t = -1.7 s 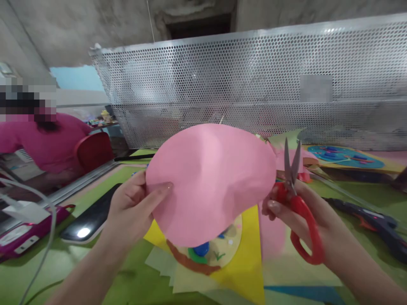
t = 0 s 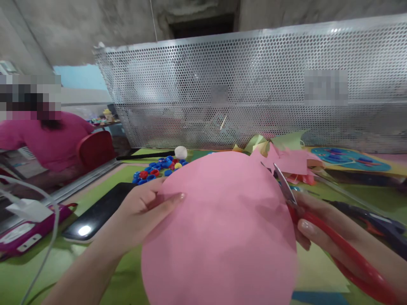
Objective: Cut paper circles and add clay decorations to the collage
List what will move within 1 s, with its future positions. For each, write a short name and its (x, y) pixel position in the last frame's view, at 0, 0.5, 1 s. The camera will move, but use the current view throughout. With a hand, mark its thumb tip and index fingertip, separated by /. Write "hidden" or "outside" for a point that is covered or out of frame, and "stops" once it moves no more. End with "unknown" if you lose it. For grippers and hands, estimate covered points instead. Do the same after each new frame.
right hand: (294, 214)/(287, 222) (287, 218)/(294, 226) (301, 223)/(295, 225)

